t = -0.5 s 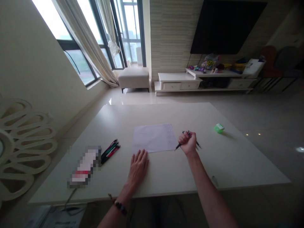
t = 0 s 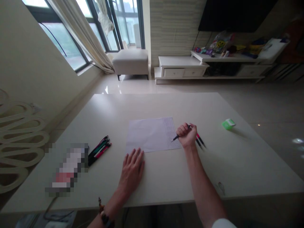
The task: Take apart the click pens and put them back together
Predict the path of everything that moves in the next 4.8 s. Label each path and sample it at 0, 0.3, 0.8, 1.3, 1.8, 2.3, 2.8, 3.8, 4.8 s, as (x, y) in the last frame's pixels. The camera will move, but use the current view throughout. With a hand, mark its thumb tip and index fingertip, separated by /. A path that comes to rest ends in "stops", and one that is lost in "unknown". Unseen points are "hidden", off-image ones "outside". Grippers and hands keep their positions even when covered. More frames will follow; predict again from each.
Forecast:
white click pen with black grip: (181, 133) (181, 134) (178, 132) (178, 134) (180, 134) (197, 136) (200, 136) (203, 144) (203, 144)
pink click pen barrel: (102, 152) (102, 152) (102, 152) (102, 152) (102, 152) (102, 152) (102, 152) (116, 151) (155, 170)
right hand: (189, 124)/(188, 130) (186, 122)/(182, 125) (171, 128)/(169, 130) (171, 133)/(170, 137) (172, 133)/(171, 137) (192, 139)/(195, 130) (202, 138)/(202, 134) (194, 172)/(191, 169) (162, 173)/(165, 185)

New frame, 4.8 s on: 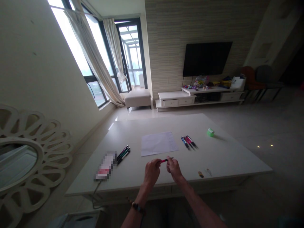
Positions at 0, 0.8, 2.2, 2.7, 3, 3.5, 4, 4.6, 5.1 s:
right hand: (167, 156)/(170, 165) (167, 155)/(169, 165) (162, 159)/(163, 160) (162, 158)/(163, 159) (162, 158)/(164, 158) (162, 158)/(164, 159) (160, 160)/(162, 162) stops

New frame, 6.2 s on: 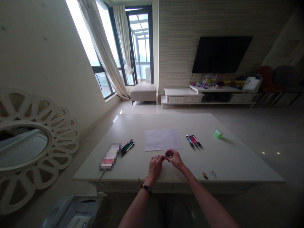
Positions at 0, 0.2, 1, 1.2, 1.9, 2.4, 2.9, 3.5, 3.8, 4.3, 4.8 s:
pink click pen barrel: (162, 158) (163, 158) (163, 158) (163, 158) (155, 156) (157, 155) (162, 161) (162, 161) (163, 161) (162, 159) (164, 157)
black pen grip section: (167, 156) (167, 157) (168, 156) (170, 154) (171, 141) (173, 155) stops
thin pen ink refill: hidden hidden hidden hidden (158, 151) (159, 150) (165, 153) (165, 153) (166, 154) (176, 153) (175, 158)
left hand: (163, 160)/(164, 160) (163, 160)/(164, 160) (163, 160)/(165, 158) (163, 159)/(164, 159) (157, 156)/(159, 155) (159, 156)/(161, 156) (164, 159)/(166, 160) (164, 158)/(166, 158) (166, 159)/(167, 159) (165, 156)/(165, 155) (160, 153)/(160, 153)
right hand: (164, 156)/(165, 155) (164, 156)/(165, 160) (166, 157)/(166, 156) (166, 155)/(167, 154) (170, 141)/(169, 139) (170, 152)/(171, 150) (172, 148)/(172, 150) (170, 160)/(171, 160) (170, 156)/(169, 157) (176, 152)/(176, 154) (196, 155)/(194, 156)

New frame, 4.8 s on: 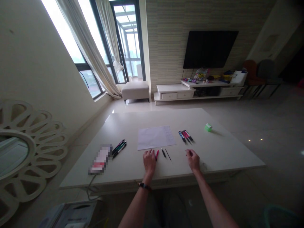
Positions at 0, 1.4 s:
thin pen ink refill: (168, 155) (169, 144)
right hand: (188, 150)/(186, 151) (168, 147)/(167, 150)

